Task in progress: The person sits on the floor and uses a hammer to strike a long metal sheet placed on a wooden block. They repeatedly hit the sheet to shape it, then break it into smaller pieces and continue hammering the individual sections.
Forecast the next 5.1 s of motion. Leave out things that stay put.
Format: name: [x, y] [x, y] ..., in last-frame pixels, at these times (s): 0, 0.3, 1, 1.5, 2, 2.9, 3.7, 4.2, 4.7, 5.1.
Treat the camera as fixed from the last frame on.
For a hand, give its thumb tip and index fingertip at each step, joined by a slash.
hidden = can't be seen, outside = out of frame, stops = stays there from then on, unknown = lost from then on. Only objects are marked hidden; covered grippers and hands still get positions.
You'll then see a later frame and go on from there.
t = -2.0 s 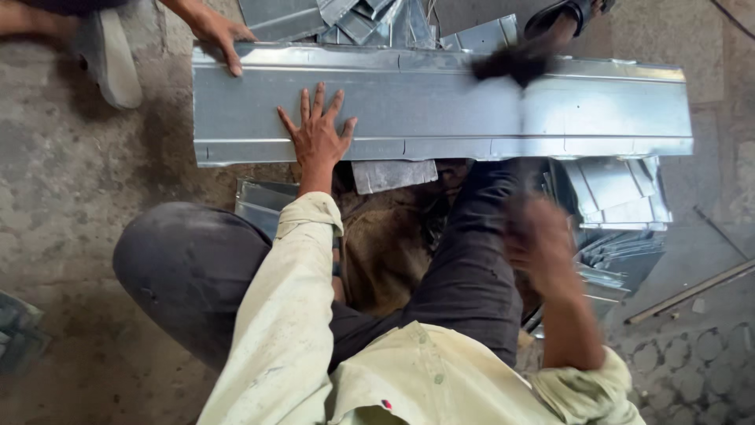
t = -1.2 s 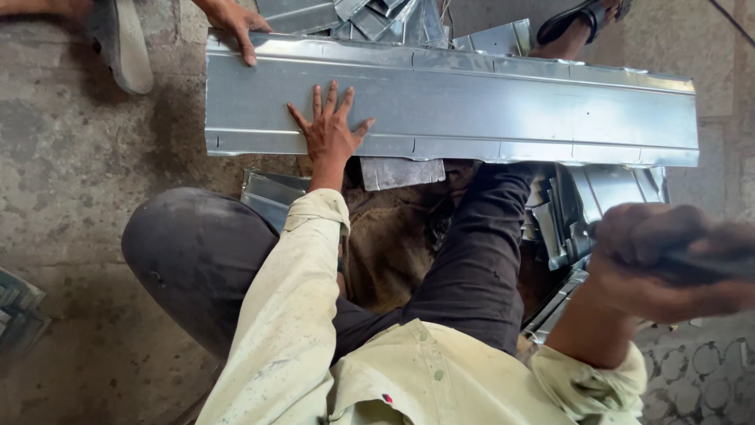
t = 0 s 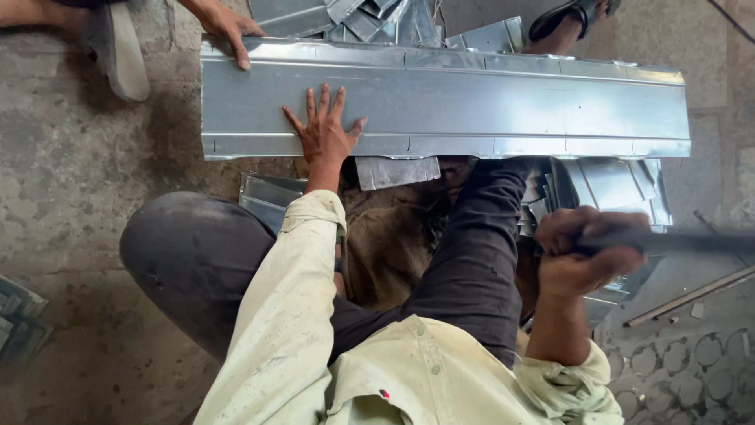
hammer: [690, 242] [448, 184] [481, 165] [459, 181] [423, 200] [430, 202] [661, 220] [448, 173] [448, 180] [701, 262]
long ribbed metal sheet: [444, 103] [444, 104] [443, 102] [449, 94] [459, 103] [508, 90] [486, 99] [487, 99] [499, 97] [504, 96]
left hand: [364, 123]/[342, 90] [362, 117]/[340, 82] [361, 116]/[339, 82] [359, 117]/[337, 80] [356, 116]/[332, 77] [274, 101]/[239, 112] [314, 99]/[292, 111] [308, 88]/[286, 98] [316, 91]/[299, 104] [316, 90]/[302, 105]
right hand: [592, 251]/[572, 223] [453, 214]/[447, 225] [470, 220]/[458, 228] [453, 212]/[450, 220] [432, 231]/[430, 249] [439, 231]/[431, 249] [594, 220]/[571, 206] [459, 218]/[453, 236] [519, 215]/[493, 219] [646, 276]/[601, 233]

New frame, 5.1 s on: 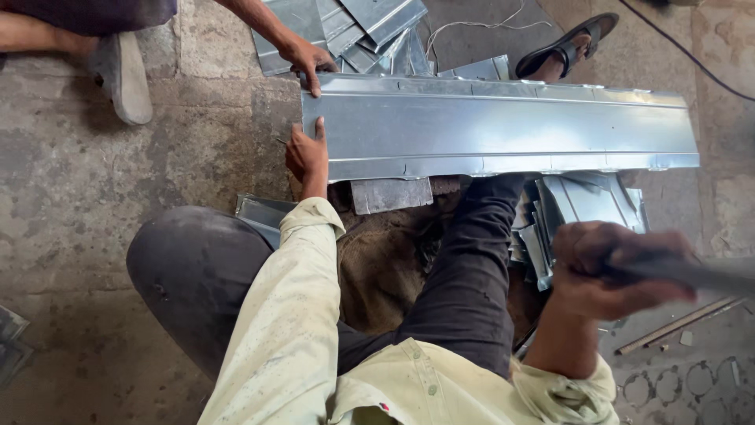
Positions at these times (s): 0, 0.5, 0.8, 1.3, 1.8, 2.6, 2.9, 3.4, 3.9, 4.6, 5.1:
hammer: [696, 274] [539, 169] [436, 204] [435, 209] [438, 201] [397, 224] [392, 223] [440, 243] stops
long ribbed metal sheet: [498, 128] [500, 128] [502, 128] [505, 126] [494, 133] [518, 122] [504, 118] [494, 127] [512, 112] [503, 136] [387, 140]
left hand: [322, 119]/[307, 133] [320, 117]/[305, 130] [320, 118]/[306, 132] [318, 114]/[303, 129] [321, 111]/[303, 121] [303, 112]/[302, 120] [290, 116]/[290, 120] [267, 129]/[263, 137] [233, 152]/[231, 160] [189, 93]/[170, 96] [356, 143]/[350, 96]
right hand: [645, 289]/[600, 250] [525, 242]/[492, 241] [445, 235]/[440, 243] [438, 236]/[437, 247] [441, 232]/[437, 249] [414, 248]/[408, 273] [400, 245]/[394, 254] [570, 169]/[569, 173] [559, 139]/[554, 139] [558, 144]/[558, 151] [467, 144]/[467, 150]

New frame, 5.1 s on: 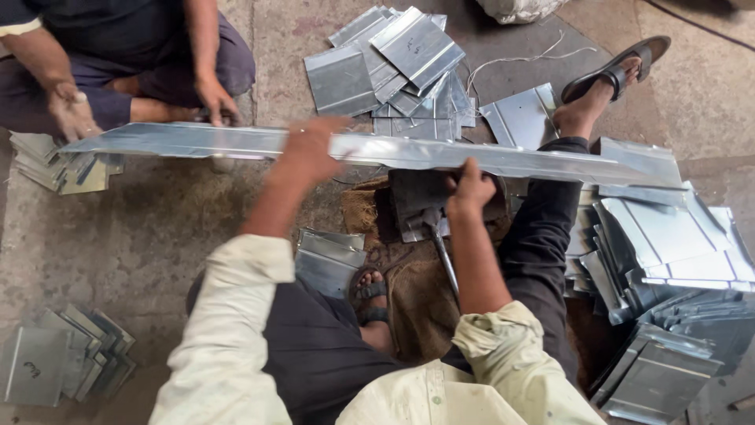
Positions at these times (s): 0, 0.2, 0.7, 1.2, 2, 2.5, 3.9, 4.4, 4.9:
hammer: [442, 250] [443, 250] [445, 249] [415, 230] [428, 230] [429, 198] [423, 216] [414, 215] [433, 209]
long ribbed metal sheet: [377, 151] [358, 155] [322, 143] hidden hidden outside stops
small ribbed metal sheet with a hole: [327, 264] [327, 264] [327, 264] [327, 264] [327, 264] [327, 264] [327, 264] [265, 259] [166, 224]
left hand: [353, 156]/[347, 119] [398, 186]/[406, 164] [357, 180]/[372, 165] [292, 132]/[280, 104] [301, 329]/[296, 328] [363, 332]/[357, 337] [276, 312]/[242, 320] [281, 278]/[263, 282] [151, 279]/[147, 280]
right hand: [469, 156]/[472, 163] [437, 162]/[438, 168] [449, 233]/[447, 234] [432, 218]/[433, 220] [429, 247]/[438, 236] [426, 216]/[437, 200] [408, 229]/[414, 234] [405, 227]/[407, 234] [435, 212]/[426, 227]

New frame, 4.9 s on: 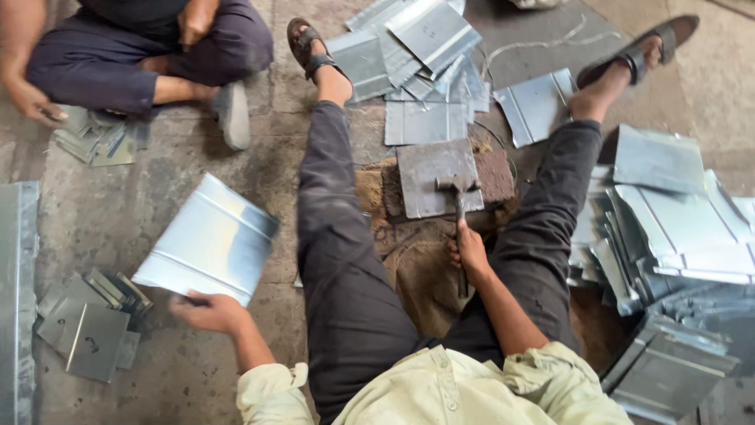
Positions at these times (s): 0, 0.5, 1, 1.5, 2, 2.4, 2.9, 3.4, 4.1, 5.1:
hammer: [460, 218] [476, 210] [465, 200] [488, 217] [638, 279] [539, 159] [493, 172] [470, 191] [482, 157] [482, 152]
small ribbed metal sheet with a hole: [210, 242] [373, 151] [379, 143] [376, 154] [380, 153] [382, 163] stops
left hand: [188, 290]/[183, 291] [315, 148]/[308, 138] [343, 144]/[337, 132] [343, 154]/[338, 138] [346, 154]/[340, 136] [347, 159]/[343, 141] [347, 160]/[344, 142] [345, 157]/[342, 139] [346, 162]/[344, 145] [347, 162]/[345, 149]
right hand: [463, 222]/[453, 237] [466, 221]/[467, 231] [463, 219]/[465, 226] [468, 234]/[472, 239] [563, 252]/[535, 226] [533, 209]/[513, 211] [482, 206]/[491, 213] [474, 206]/[472, 216] [490, 188]/[481, 205] [483, 183]/[479, 200]

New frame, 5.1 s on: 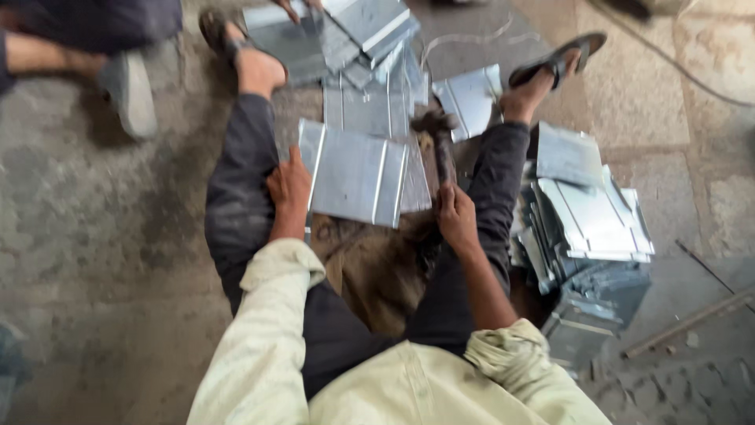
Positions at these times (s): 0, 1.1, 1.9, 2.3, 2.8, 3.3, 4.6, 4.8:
hammer: [445, 163] [438, 188] [427, 214] [419, 216] [422, 213] [421, 208] [423, 210] [508, 199]
small ribbed metal sheet with a hole: [352, 174] [347, 176] [353, 178] [352, 182] [360, 180] [346, 180] [339, 167] [336, 163]
left hand: [299, 167]/[296, 152] [303, 165]/[289, 153] [318, 190]/[296, 171] [323, 190]/[290, 176] [326, 189]/[293, 168] [322, 190]/[282, 175] [324, 166]/[281, 158] [322, 168]/[276, 156]
right hand: [447, 194]/[441, 210] [444, 208]/[440, 225] [429, 224]/[422, 242] [423, 227]/[421, 227] [424, 222]/[419, 235] [415, 226]/[413, 234] [419, 237]/[418, 245] [492, 235]/[467, 224]

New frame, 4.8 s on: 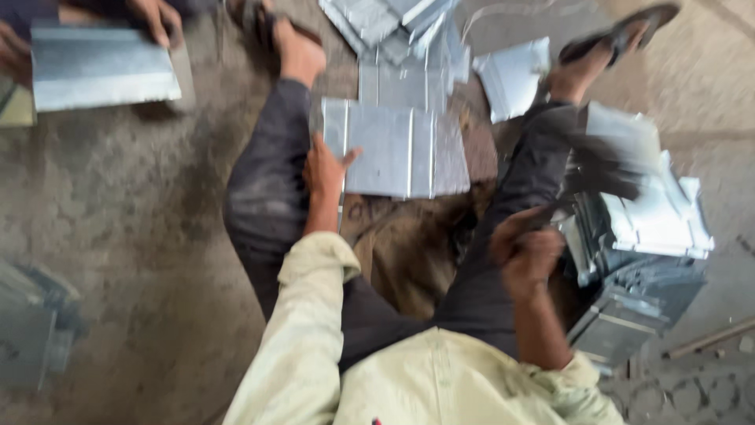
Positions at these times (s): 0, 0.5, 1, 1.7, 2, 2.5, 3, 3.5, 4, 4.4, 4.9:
hammer: [564, 201] [480, 164] [489, 199] [455, 206] [598, 221] [523, 184] [464, 199] [507, 169] [463, 173] [467, 176] [468, 185]
small ribbed metal sheet with a hole: [377, 149] [375, 146] [377, 153] [373, 155] [373, 154] [372, 147] [372, 149] [376, 168] [379, 170] [380, 172] [386, 161]
right hand: [542, 239]/[514, 224] [478, 192]/[472, 207] [482, 222]/[476, 224] [470, 225]/[463, 238] [556, 253]/[527, 244] [512, 229]/[497, 237] [468, 234]/[462, 245] [490, 195]/[481, 205] [475, 192]/[476, 199] [472, 196]/[472, 206] [470, 211]/[469, 218]

